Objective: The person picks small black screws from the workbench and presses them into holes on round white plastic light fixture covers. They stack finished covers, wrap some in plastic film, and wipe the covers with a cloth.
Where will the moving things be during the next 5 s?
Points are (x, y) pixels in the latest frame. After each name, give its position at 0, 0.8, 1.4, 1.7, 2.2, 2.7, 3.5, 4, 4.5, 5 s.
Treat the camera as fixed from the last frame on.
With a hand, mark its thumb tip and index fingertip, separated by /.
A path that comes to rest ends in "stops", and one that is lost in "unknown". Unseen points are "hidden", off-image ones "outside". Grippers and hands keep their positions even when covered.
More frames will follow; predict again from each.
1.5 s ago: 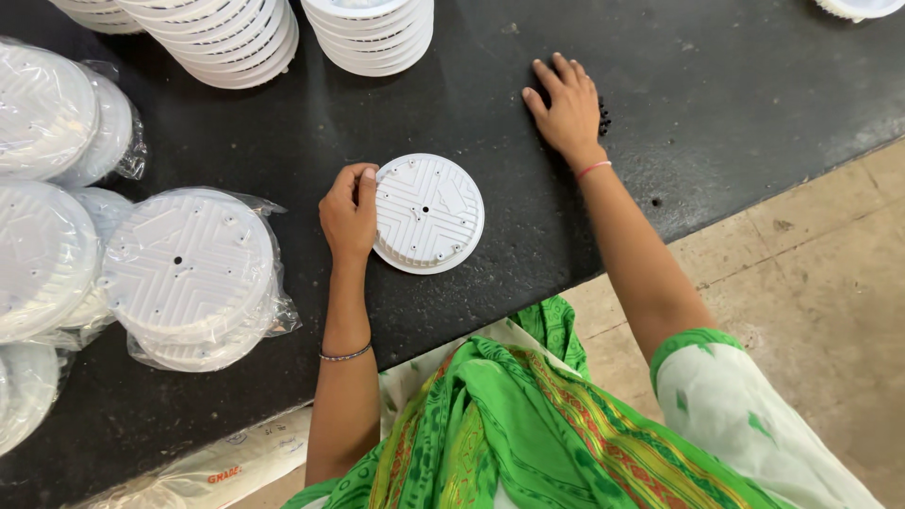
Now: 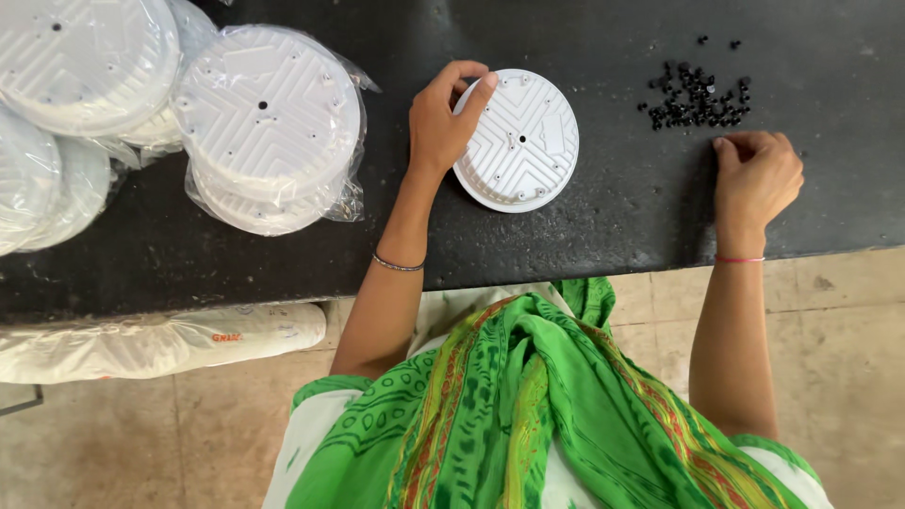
round white plastic cover: (515, 140) (519, 131) (509, 134) (501, 139) (490, 142) stops
small silver metal pin: hidden (553, 175) (534, 182) (522, 188) (518, 189) (509, 188) (490, 193) (491, 196) (497, 194) (498, 128)
left hand: (492, 81)/(487, 76) (502, 76)/(486, 65) (491, 83)/(476, 68) (481, 87)/(471, 76) (472, 90)/(461, 79) stops
right hand: (722, 148)/(730, 148) (559, 178)/(562, 172) (542, 188)/(544, 179) (530, 194)/(531, 184) (524, 196)/(526, 183) (512, 192)/(518, 186) (495, 199)/(498, 190) (497, 201)/(500, 192) (501, 200)/(507, 192) (514, 169)/(516, 162)

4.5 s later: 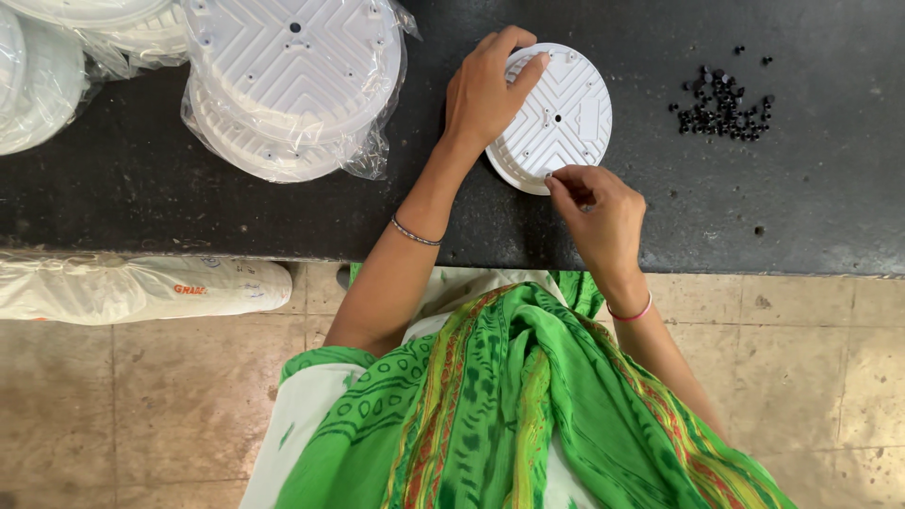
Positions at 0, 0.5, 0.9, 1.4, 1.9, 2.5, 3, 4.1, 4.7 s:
small silver metal pin: (549, 175) (564, 104) (577, 42) (571, 41) (576, 45) (569, 41) (571, 37) hidden (575, 34)
left hand: (541, 58)/(528, 44) (540, 54)/(525, 40) (540, 49)/(525, 35) (541, 42)/(527, 35) (539, 41)/(525, 37) (538, 36)/(525, 33) (538, 34)/(526, 27) stops
right hand: (553, 183)/(560, 175) (573, 152)/(577, 145) (581, 46)/(586, 36) (577, 45)/(581, 37) (584, 46)/(586, 33) (576, 43)/(582, 37) (577, 41)/(582, 29) (580, 39)/(587, 35) (586, 42)/(580, 24)

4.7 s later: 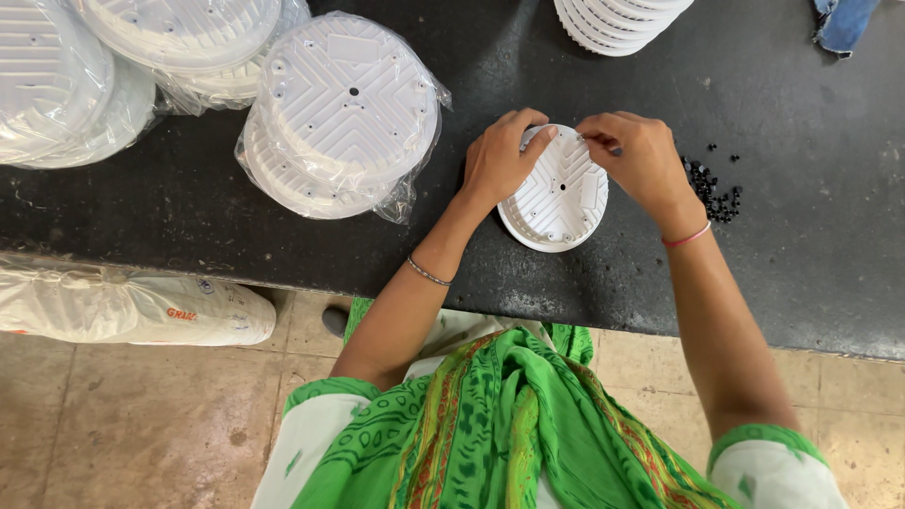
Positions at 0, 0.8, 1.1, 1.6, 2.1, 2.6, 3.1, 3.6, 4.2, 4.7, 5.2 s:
small silver metal pin: (580, 136) (573, 129) (562, 130) (561, 130) (559, 133) (608, 179) (660, 240) stops
small black screw: hidden hidden hidden hidden hidden hidden hidden hidden (656, 201) (656, 194) (564, 191)
left hand: (552, 130)/(542, 121) (552, 129)/(543, 120) (551, 126)/(543, 120) (551, 126)/(542, 124) (549, 131)/(543, 127) (546, 132)/(540, 124) (533, 127)/(524, 132) stops
right hand: (588, 143)/(584, 128) (579, 138)/(581, 128) (573, 136)/(572, 128) (570, 136)/(571, 131) (569, 140)/(568, 134) (613, 189)/(619, 181) (662, 246)/(668, 242) (675, 223)/(678, 217) (661, 206)/(668, 198) (658, 196)/(666, 188) (570, 196)/(569, 182)

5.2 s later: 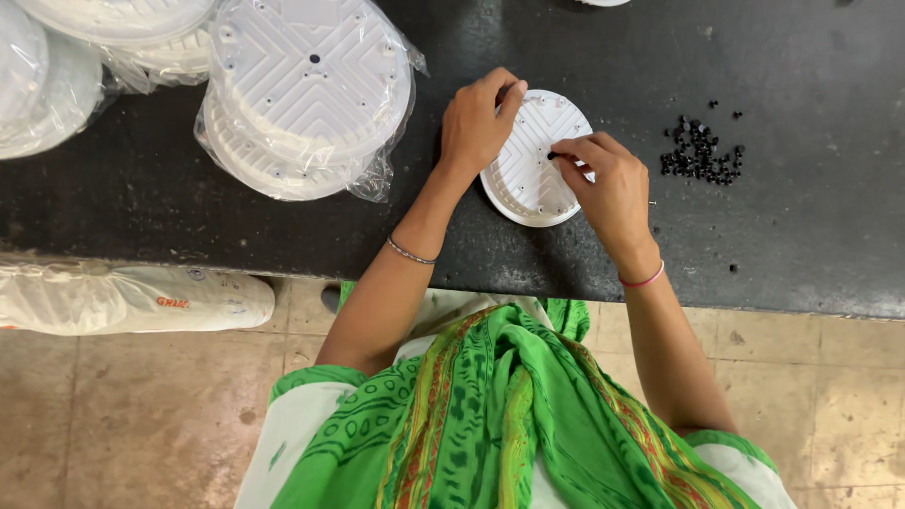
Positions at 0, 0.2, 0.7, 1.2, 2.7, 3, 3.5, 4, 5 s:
round white plastic cover: (537, 158) (537, 158) (537, 159) (539, 158) (548, 159) (555, 155) outside outside outside
left hand: (522, 83)/(513, 91) (523, 84)/(514, 93) (523, 85)/(513, 94) (516, 85)/(515, 88) (523, 83)/(521, 52) (533, 80)/(534, 43) (512, 36)/(491, 0) (525, 36)/(509, 11) (507, 37)/(508, 14)
right hand: (558, 161)/(557, 145) (556, 162)/(554, 148) (555, 165)/(551, 153) (557, 159)/(580, 82) (629, 157)/(628, 140) (613, 193)/(602, 175) outside outside (430, 28)/(438, 12)

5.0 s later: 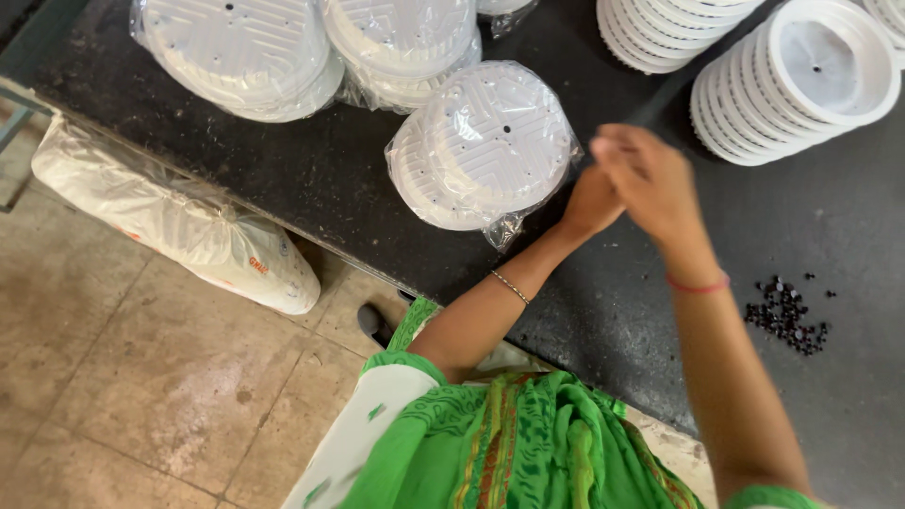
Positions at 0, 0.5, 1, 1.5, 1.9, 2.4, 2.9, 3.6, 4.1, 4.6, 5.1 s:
pair of round white plastic covers: (495, 137) (499, 137) (676, 232) (664, 289) (697, 337) (690, 350) (685, 354) (684, 351) (676, 353) (673, 335) (632, 317)
clear plastic bag: (498, 137) (499, 137) (673, 238) (660, 301) (696, 340) (690, 350) (685, 356) (698, 360) (692, 363) (681, 338) (645, 338)
left hand: (645, 166)/(650, 149) (640, 137)/(645, 144) (626, 165)/(679, 180) (656, 268)/(658, 221) (698, 339)/(713, 320) (694, 385)/(708, 341) (677, 358)/(681, 347) (656, 319)/(655, 305) (687, 304)/(672, 303) (727, 332)/(714, 326) (615, 242)/(606, 222)
right hand: (599, 146)/(604, 134) (543, 128)/(555, 120) (731, 251)/(703, 215) (677, 308)/(715, 246) (694, 368)/(720, 331) (708, 366)/(713, 367) (687, 375)/(704, 357) (746, 394)/(757, 389) (736, 389)/(736, 383) (706, 377)/(716, 347) (654, 395)/(699, 368)

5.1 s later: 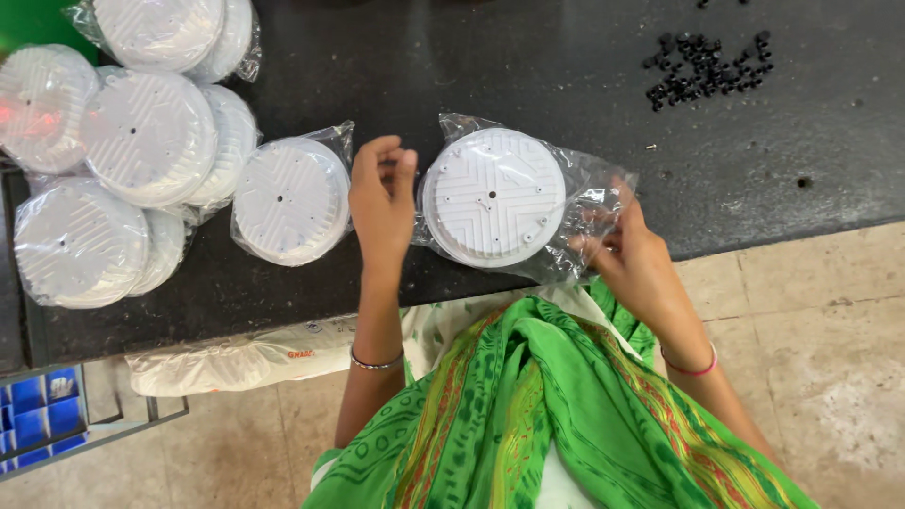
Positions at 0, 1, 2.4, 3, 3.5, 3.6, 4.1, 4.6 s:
pair of round white plastic covers: (493, 197) (545, 163) (534, 119) stops
clear plastic bag: (534, 201) (424, 208) hidden hidden hidden hidden hidden hidden
left hand: (412, 154)/(400, 143) (310, 192)/(344, 196) (559, 293)/(568, 251) (470, 274)/(463, 245) (459, 254)/(451, 228) (416, 241)/(395, 216) (289, 232)/(256, 235) (275, 205)/(238, 204)
right hand: (577, 243)/(609, 186) (618, 168)/(611, 165) (659, 237)/(655, 230) (618, 193)/(615, 190) (611, 188)/(610, 186) (614, 191)/(614, 189) (659, 236)/(658, 238) (593, 164)/(587, 137)

